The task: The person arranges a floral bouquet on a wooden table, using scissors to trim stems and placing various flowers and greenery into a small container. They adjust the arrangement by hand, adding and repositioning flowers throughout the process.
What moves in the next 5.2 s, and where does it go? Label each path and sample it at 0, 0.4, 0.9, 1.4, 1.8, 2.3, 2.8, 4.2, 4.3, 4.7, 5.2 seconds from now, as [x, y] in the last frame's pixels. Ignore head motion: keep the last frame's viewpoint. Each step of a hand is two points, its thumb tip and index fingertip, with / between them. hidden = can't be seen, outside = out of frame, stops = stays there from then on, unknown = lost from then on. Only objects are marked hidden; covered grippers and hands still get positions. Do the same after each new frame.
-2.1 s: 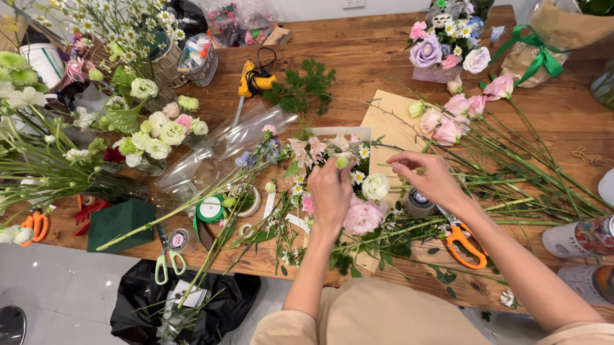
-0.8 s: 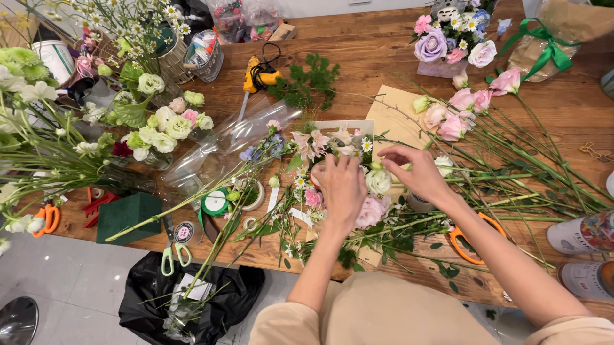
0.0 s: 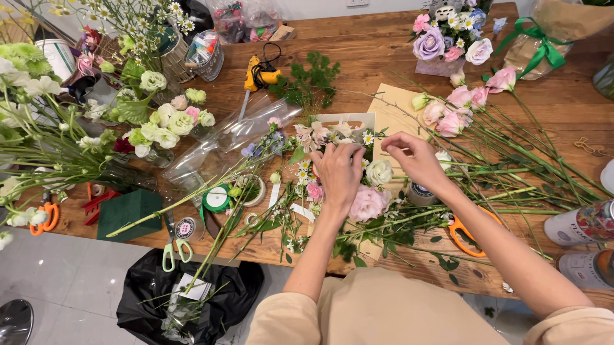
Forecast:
pale green lisianthus bud on a stem: hidden hidden [362, 155] [362, 155] [362, 155] [362, 155] [362, 155] [367, 146] [373, 146] [442, 158] [360, 258]
left hand: [364, 148]/[362, 149] [367, 153]/[362, 148] [346, 170]/[341, 158] [258, 202]/[259, 197] [275, 239]/[278, 229] [291, 207]/[297, 201] [349, 158]/[359, 150] [346, 147]/[356, 137] [338, 148]/[348, 135] [357, 201]/[363, 188] [358, 265]/[360, 255]
right hand: [388, 148]/[380, 143] [383, 153]/[376, 146] [366, 163]/[361, 148] [416, 150]/[411, 142] [409, 199]/[406, 191] [383, 170]/[382, 158] [370, 165]/[368, 156] [354, 159]/[359, 150] [358, 159]/[362, 150] [399, 167]/[398, 163] [352, 275]/[348, 257]

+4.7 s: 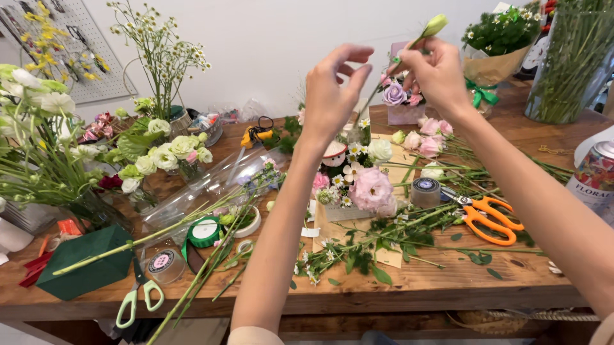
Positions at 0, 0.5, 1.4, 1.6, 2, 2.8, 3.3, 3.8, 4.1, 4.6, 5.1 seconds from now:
pale green lisianthus bud on a stem: [432, 28] [380, 207] [372, 234] [373, 238] [375, 243] [384, 240] [388, 243] [386, 243] [383, 249] stops
left hand: [371, 70]/[374, 55] [378, 218]/[379, 203] [366, 234]/[374, 225] [365, 235]/[374, 228] [365, 243]/[370, 236] [372, 249]/[375, 244] [376, 250]/[377, 249] [376, 249]/[375, 250] [370, 250]/[372, 251] [381, 262]/[378, 258] [378, 260]/[372, 261]
right hand: [399, 60]/[397, 63] [374, 237]/[365, 222] [374, 242]/[374, 264] [377, 247]/[379, 266] [380, 252]/[381, 271] [390, 250]/[388, 266] [394, 255]/[394, 272] [391, 256]/[390, 273] [389, 261]/[388, 278] [388, 265]/[384, 278] [391, 266]/[389, 283]

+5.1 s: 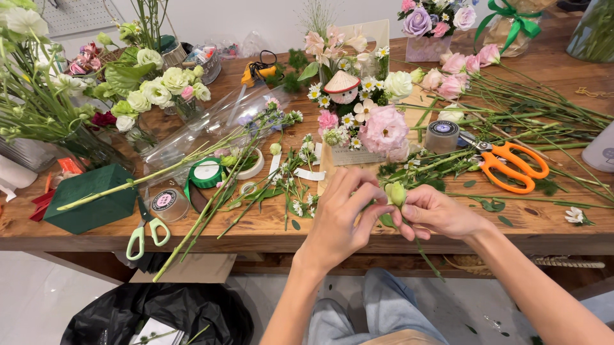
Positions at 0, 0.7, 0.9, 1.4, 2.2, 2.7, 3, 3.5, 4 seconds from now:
pale green lisianthus bud on a stem: [395, 195] [384, 188] [385, 189] [377, 190] [384, 186] [378, 186] stops
left hand: [388, 202]/[382, 202] [369, 192]/[376, 182] [374, 188]/[386, 176] [376, 202]/[370, 190] [379, 194]/[383, 198] [370, 193]/[377, 205] [363, 195]/[373, 212] [356, 187]/[369, 176] [364, 197]/[372, 175]
right hand: [399, 209]/[395, 225] [389, 200]/[383, 215] [387, 200]/[382, 215] [385, 201]/[382, 216] [390, 197]/[387, 211] [382, 196]/[378, 210] [381, 197]/[368, 206] [378, 202]/[366, 208] [380, 198]/[370, 207]

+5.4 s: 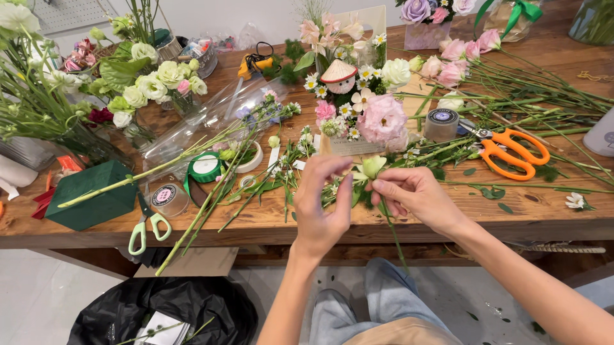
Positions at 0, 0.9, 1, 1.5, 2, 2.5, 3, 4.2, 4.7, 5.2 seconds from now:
pale green lisianthus bud on a stem: [370, 170] [371, 170] [371, 170] [370, 174] [368, 170] [380, 166] [379, 163] [350, 80] [350, 21] [368, 42]
left hand: [344, 176]/[355, 160] [362, 187]/[369, 150] [362, 185]/[369, 149] [359, 186]/[378, 164] [345, 181]/[355, 166] [357, 180]/[381, 162] [365, 178]/[390, 171] [358, 93]/[357, 74] [367, 18]/[364, 13] [373, 50]/[373, 39]
right hand: [375, 183]/[366, 188] [373, 185]/[362, 184] [373, 185]/[361, 183] [371, 188]/[360, 184] [373, 183]/[366, 180] [378, 183]/[372, 183] [378, 184]/[370, 182] [395, 89]/[386, 81] outside outside

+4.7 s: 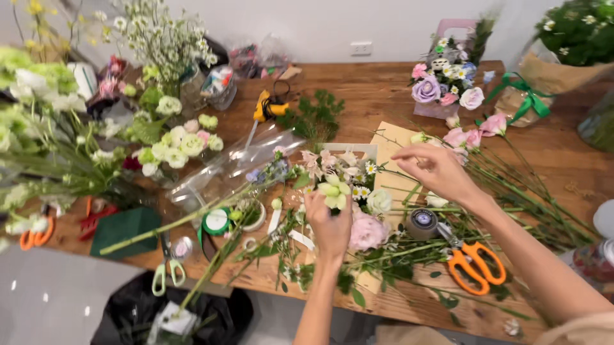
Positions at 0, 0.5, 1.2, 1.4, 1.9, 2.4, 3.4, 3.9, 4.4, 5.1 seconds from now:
pale green lisianthus bud on a stem: [334, 192] [354, 189] [354, 193] [354, 189] [350, 183] [350, 181] [353, 181] [354, 184] [354, 184] [361, 184]
left hand: [350, 189]/[346, 191] [358, 193]/[357, 190] [358, 205]/[357, 210] [360, 203]/[354, 206] [359, 196]/[356, 201] [358, 198]/[355, 201] [358, 197]/[355, 200] [359, 200]/[356, 203] [365, 198]/[358, 199] [365, 202]/[363, 194]
right hand: [397, 164]/[392, 155] [376, 143]/[368, 139] [368, 148]/[360, 148] [370, 148]/[361, 148] [369, 166]/[363, 167] [366, 167]/[358, 168] [368, 166]/[364, 167] [367, 165]/[364, 167] [367, 168]/[363, 169] [369, 159]/[355, 174]

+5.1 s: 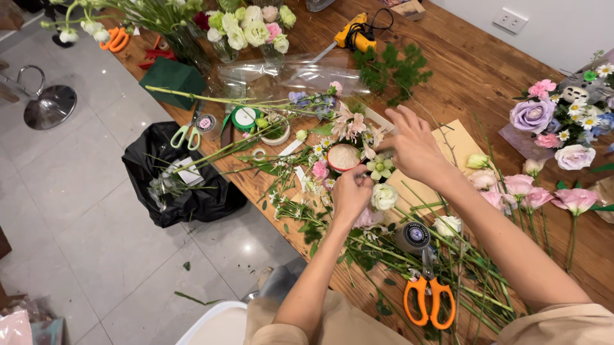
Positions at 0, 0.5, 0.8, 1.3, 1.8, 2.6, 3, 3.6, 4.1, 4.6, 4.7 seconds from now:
left hand: [371, 184]/[376, 176] [361, 155]/[373, 148] [358, 151]/[364, 146] [358, 148]/[372, 148] [321, 152]/[334, 148] [286, 204]/[294, 203] [272, 206]/[281, 203] [265, 179]/[272, 173] [296, 175]/[304, 172] [300, 200]/[312, 197] [298, 198]/[311, 193]
right hand: [400, 149]/[378, 154] [405, 150]/[388, 151] [405, 163]/[389, 168] [400, 167]/[385, 163] [400, 196]/[388, 185] [368, 170]/[382, 172] [371, 172]/[379, 175] [397, 206]/[398, 202] [383, 237]/[383, 227] [351, 275]/[353, 265] [350, 282]/[353, 272]

